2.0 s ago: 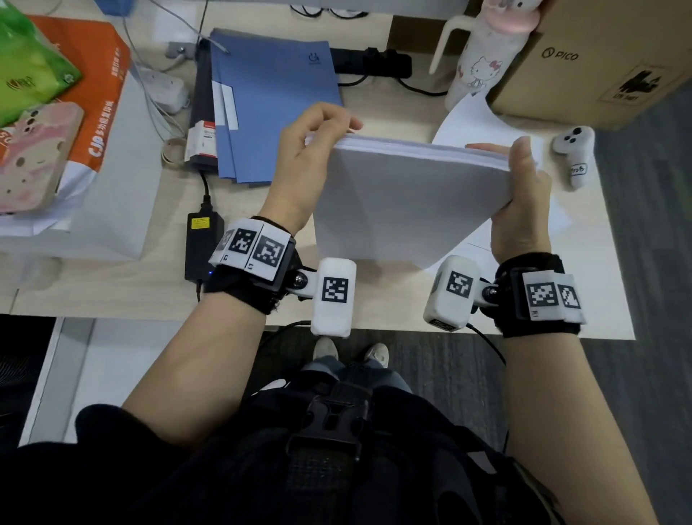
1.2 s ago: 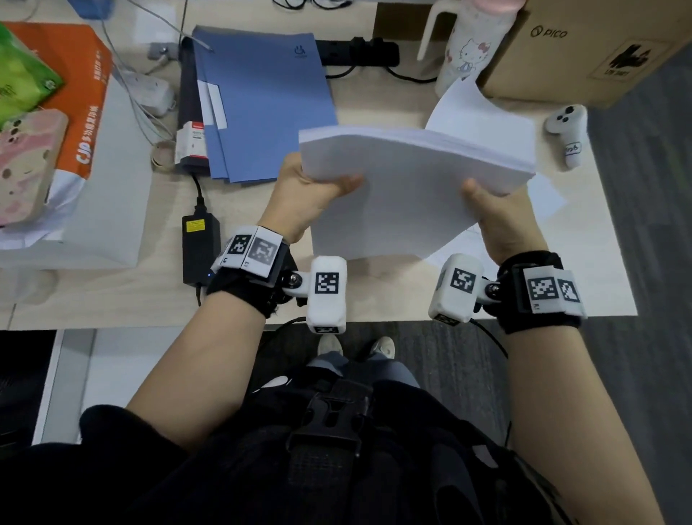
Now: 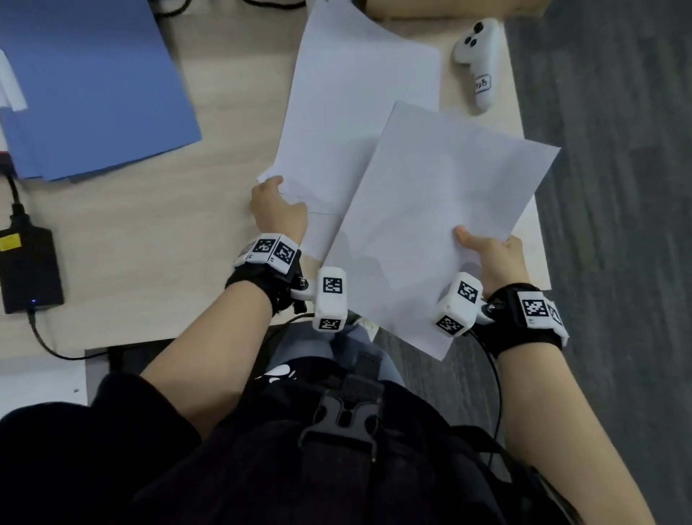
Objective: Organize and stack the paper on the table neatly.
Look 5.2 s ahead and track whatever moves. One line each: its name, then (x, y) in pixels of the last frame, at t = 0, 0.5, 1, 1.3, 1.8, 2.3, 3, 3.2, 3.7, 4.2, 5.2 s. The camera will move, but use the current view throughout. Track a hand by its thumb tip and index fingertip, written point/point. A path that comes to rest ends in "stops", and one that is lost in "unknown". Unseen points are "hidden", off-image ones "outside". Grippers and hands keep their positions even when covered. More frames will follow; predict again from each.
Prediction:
thick stack of white paper: (432, 222) (426, 230) (423, 227) (421, 228) (433, 235) (431, 257) (420, 229) (428, 229) (435, 252) (425, 258) (420, 258)
loose white paper sheets: (351, 114) (359, 115) (361, 105) (361, 107) (371, 102) (368, 118) (383, 98) (390, 87) (376, 146) (388, 140) (407, 117)
left hand: (297, 206)/(281, 180) (270, 187)/(281, 157) (261, 171)/(271, 141) (314, 123)/(297, 104) (306, 110)/(306, 117) (304, 143)/(295, 140) (333, 94)/(334, 88) (337, 81)/(344, 82) (334, 170)/(335, 162) (355, 157)/(349, 152) (366, 155)/(346, 128)
right hand: (451, 230)/(464, 225) (445, 237)/(455, 233) (445, 232)/(454, 232) (446, 232)/(456, 229) (459, 245)/(473, 249) (453, 262)/(473, 265) (449, 236)/(460, 235) (453, 240)/(464, 240) (459, 260)/(477, 257) (450, 258)/(473, 270) (445, 264)/(454, 261)

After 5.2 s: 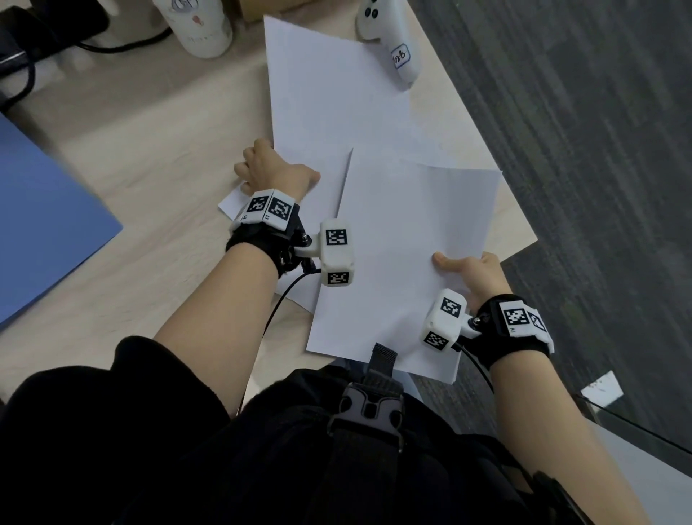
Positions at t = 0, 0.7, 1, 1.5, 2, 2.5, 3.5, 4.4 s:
thick stack of white paper: (404, 260) (402, 252) (377, 227) (292, 227) (128, 364) (74, 413) (51, 421) (57, 440)
loose white paper sheets: (335, 119) (297, 122) (232, 138) (57, 174) outside outside outside hidden
left hand: (309, 177)/(276, 154) (305, 200)/(277, 189) (281, 217)/(284, 211) (220, 330)/(172, 275) (50, 430)/outside outside outside (7, 486)/outside
right hand: (432, 259)/(439, 250) (432, 260)/(434, 250) (406, 256)/(416, 232) (337, 271)/(335, 224) (202, 360)/(196, 311) (183, 363)/(181, 293) (166, 362)/(147, 318) (82, 319)/(76, 331)

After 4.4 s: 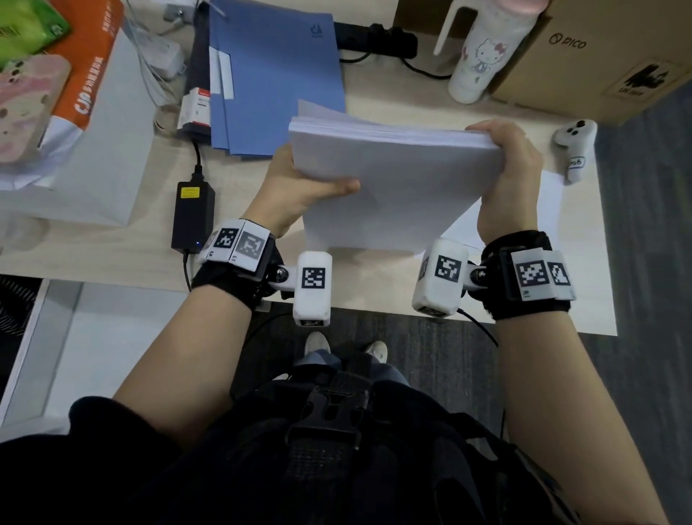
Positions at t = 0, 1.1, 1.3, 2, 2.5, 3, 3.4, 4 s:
thick stack of white paper: (391, 184) (406, 153) (438, 158) (533, 264) (522, 274) (519, 275) (522, 278) (526, 262)
loose white paper sheets: (470, 224) (470, 224) (470, 224) (488, 185) (494, 184) (486, 190) (484, 192) (506, 173)
left hand: (364, 185)/(348, 148) (351, 180)/(345, 173) (380, 169)/(378, 161) (470, 195)/(462, 175) (478, 191)/(471, 144) (471, 159)/(460, 149) (459, 191)/(438, 157) (470, 172)/(471, 167)
right hand: (489, 129)/(466, 137) (479, 136)/(481, 132) (456, 195)/(468, 177) (547, 276)/(552, 278) (547, 285)/(556, 295) (541, 285)/(543, 290) (545, 288)/(558, 299) (548, 278)/(555, 288)

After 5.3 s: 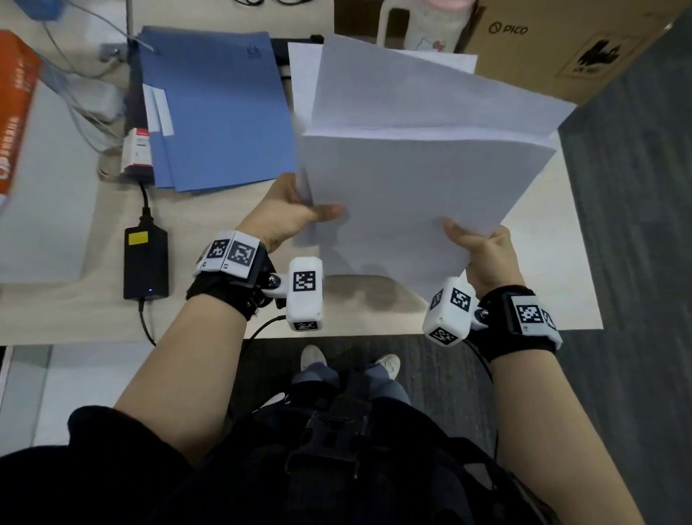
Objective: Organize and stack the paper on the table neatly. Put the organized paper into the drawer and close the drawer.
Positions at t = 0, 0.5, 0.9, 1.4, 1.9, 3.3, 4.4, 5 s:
thick stack of white paper: (409, 203) (341, 224) (341, 231) (336, 230) (332, 235) (347, 198) (213, 386) (92, 407)
loose white paper sheets: (405, 92) (299, 123) (306, 160) hidden hidden hidden hidden hidden
left hand: (346, 214)/(345, 188) (276, 227)/(275, 203) (299, 247)/(289, 213) (296, 233)/(281, 198) (286, 194)/(270, 163) (302, 240)/(293, 222) (145, 408)/(165, 417) (29, 426)/(17, 461)
right hand: (442, 227)/(444, 215) (385, 239)/(394, 208) (386, 239)/(386, 216) (384, 238)/(381, 214) (388, 187)/(406, 178) (367, 238)/(379, 218) (244, 388)/(246, 370) (124, 414)/(140, 389)

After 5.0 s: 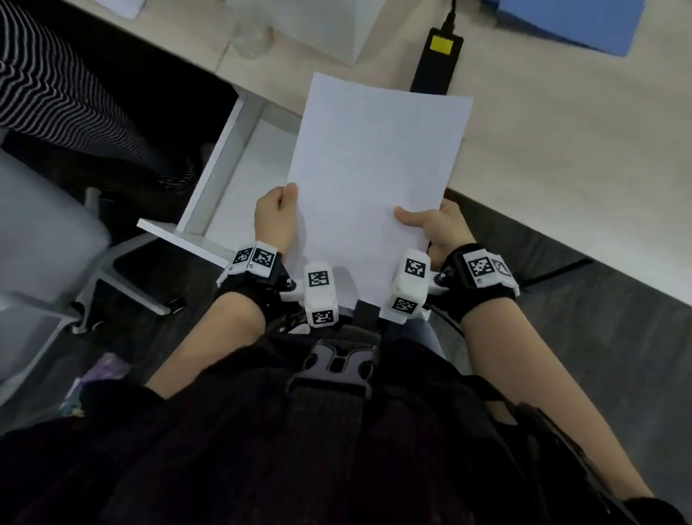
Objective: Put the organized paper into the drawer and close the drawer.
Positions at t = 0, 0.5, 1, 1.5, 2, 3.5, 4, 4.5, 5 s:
thick stack of white paper: (368, 195) (317, 205) (295, 221) (292, 198) (295, 197) (293, 208) (293, 208) (293, 208) hidden
white drawer: (251, 179) (251, 179) (251, 179) (251, 179) (251, 179) (251, 179) (276, 202) (291, 179) (302, 147)
left hand: (292, 185)/(287, 209) (250, 191)/(242, 212) (231, 202)/(222, 225) (242, 167)/(234, 192) (250, 174)/(249, 189) (258, 199)/(253, 191) (248, 272)/(245, 281) (280, 247)/(286, 242) (301, 172)/(295, 156)
right hand: (391, 216)/(397, 202) (344, 240)/(345, 231) (324, 248)/(326, 238) (333, 228)/(328, 221) (328, 230)/(335, 234) (330, 219)/(330, 217) (352, 237)/(353, 230) (376, 223)/(374, 207) (386, 191)/(393, 174)

